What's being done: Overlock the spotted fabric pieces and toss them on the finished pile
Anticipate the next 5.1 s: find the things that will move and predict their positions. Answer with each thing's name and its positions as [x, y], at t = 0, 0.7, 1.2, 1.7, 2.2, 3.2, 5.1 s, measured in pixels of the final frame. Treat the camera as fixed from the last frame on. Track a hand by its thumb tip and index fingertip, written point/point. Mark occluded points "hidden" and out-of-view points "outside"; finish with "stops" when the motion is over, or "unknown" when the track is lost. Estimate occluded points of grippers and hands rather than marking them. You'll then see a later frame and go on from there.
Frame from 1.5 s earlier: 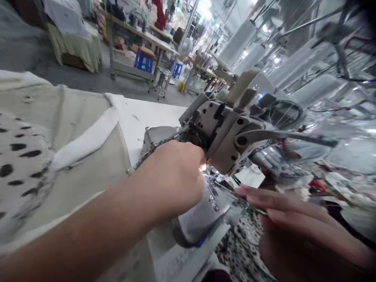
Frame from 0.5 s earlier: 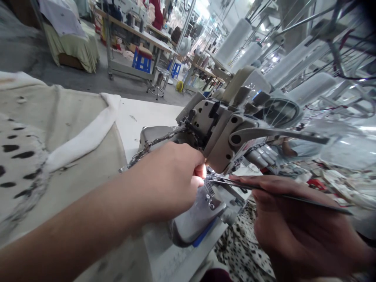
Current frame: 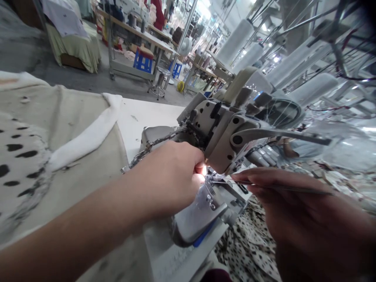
metal tweezers: [271, 186] [307, 226] [294, 210] [280, 198] [269, 173] [278, 177] hidden
left hand: [196, 178]/[194, 182] [196, 189]/[194, 196] [191, 179]/[189, 187] [196, 182]/[197, 183] [192, 177]/[196, 179] [190, 175]/[193, 178] [192, 174]/[192, 180]
right hand: [256, 185]/[250, 182] [273, 213]/[259, 221] [267, 199]/[259, 198] [257, 194]/[250, 190] [257, 171]/[262, 173] [260, 174]/[262, 168] unknown

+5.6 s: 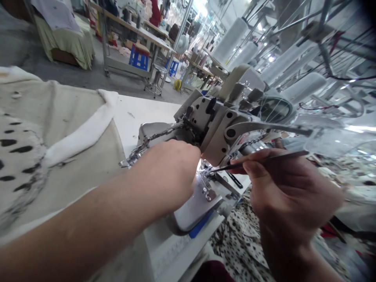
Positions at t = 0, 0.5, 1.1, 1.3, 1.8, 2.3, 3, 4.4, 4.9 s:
metal tweezers: [258, 161] [264, 165] [253, 160] [253, 167] [282, 228] [294, 250] [263, 213] [264, 235] hidden
white sewing thread: hidden hidden hidden hidden hidden hidden hidden [164, 188] [162, 173]
left hand: [188, 168]/[188, 173] [188, 169]/[188, 174] [189, 168]/[187, 174] [188, 169]/[189, 175] [196, 178]/[195, 184] [190, 184]/[189, 191] [188, 186]/[188, 189] [126, 194]/[123, 205] [113, 187]/[110, 196]
right hand: [243, 163]/[253, 156] [247, 167]/[261, 158] [243, 159]/[245, 157] [245, 168]/[249, 162] [240, 208]/[258, 211] [245, 213]/[248, 213] [234, 196]/[235, 196] [248, 239]/[262, 239] unknown

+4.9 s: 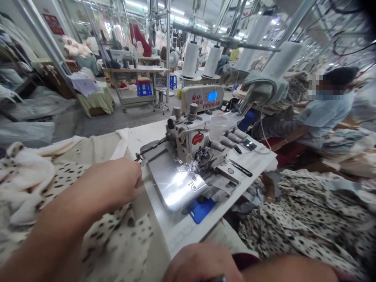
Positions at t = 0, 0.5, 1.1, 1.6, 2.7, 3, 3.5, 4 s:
metal tweezers: hidden hidden outside [283, 234] [214, 243] [217, 196] [214, 187] [212, 180]
left hand: [128, 190]/[126, 196] [126, 185]/[128, 187] outside [152, 271]/[162, 266] [111, 195]/[109, 197] [143, 195]/[152, 203] [167, 214]/[176, 221] [170, 233]/[178, 239]

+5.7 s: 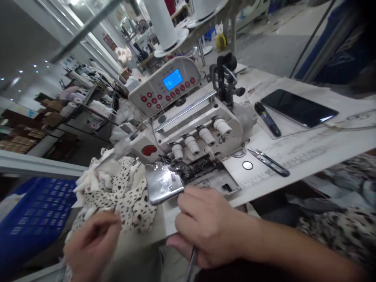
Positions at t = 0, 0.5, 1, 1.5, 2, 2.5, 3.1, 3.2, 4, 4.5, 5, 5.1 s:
metal tweezers: [192, 262] [161, 234] [168, 248] [140, 265] outside [197, 211] [189, 209] [188, 208] [180, 206] [186, 195] [185, 195] hidden
right hand: [173, 232]/[189, 226] [161, 207]/[168, 221] [165, 214]/[174, 231] [130, 239]/[153, 238] [144, 257]/[152, 253] [169, 203]/[172, 185] [212, 242]/[216, 250] [225, 240]/[225, 242] [157, 213]/[165, 217] [163, 212]/[175, 213] [172, 207]/[172, 211] [171, 204]/[173, 207]

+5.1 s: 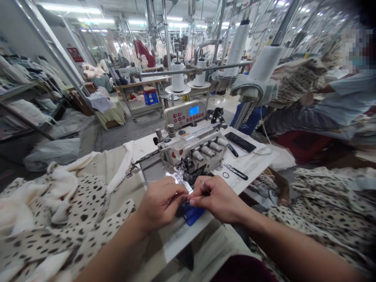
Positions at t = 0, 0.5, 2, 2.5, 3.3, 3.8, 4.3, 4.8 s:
metal tweezers: hidden hidden hidden [239, 211] [219, 223] [211, 237] [210, 229] [213, 207]
white sewing thread: hidden hidden [198, 189] [192, 190] hidden hidden hidden [185, 204]
left hand: [184, 195]/[189, 198] [186, 193]/[187, 197] [189, 198]/[189, 200] [183, 190]/[179, 197] [177, 188]/[177, 183] [175, 180]/[177, 185] [176, 180]/[178, 189] [171, 184]/[173, 189]
right hand: [190, 203]/[193, 205] [179, 203]/[195, 199] [212, 186]/[208, 192] [213, 201]/[214, 197] [198, 201]/[187, 199] [192, 212]/[179, 211] [196, 211]/[184, 211] [195, 193]/[191, 189]

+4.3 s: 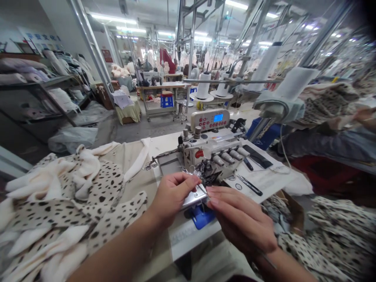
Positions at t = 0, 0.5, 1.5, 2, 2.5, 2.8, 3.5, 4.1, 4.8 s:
metal tweezers: [236, 226] [233, 211] [244, 222] [242, 217] [232, 205] [231, 203] [224, 202] [216, 194] [215, 177]
white sewing thread: hidden [202, 203] [204, 201] [204, 202] hidden hidden hidden [200, 199] [197, 194]
left hand: [199, 177]/[198, 187] [190, 182]/[190, 187] [194, 187]/[199, 181] [192, 189]/[189, 193] [197, 195]/[202, 190] [197, 195]/[203, 189] [194, 193]/[194, 194] [191, 189]/[190, 192] [191, 186]/[188, 184]
right hand: [218, 210]/[213, 204] [212, 195]/[211, 189] [221, 203]/[221, 198] [220, 199]/[219, 195] [212, 191]/[213, 187] [210, 187]/[209, 184] [206, 184]/[204, 182] [202, 186]/[198, 182] [194, 177]/[196, 177]

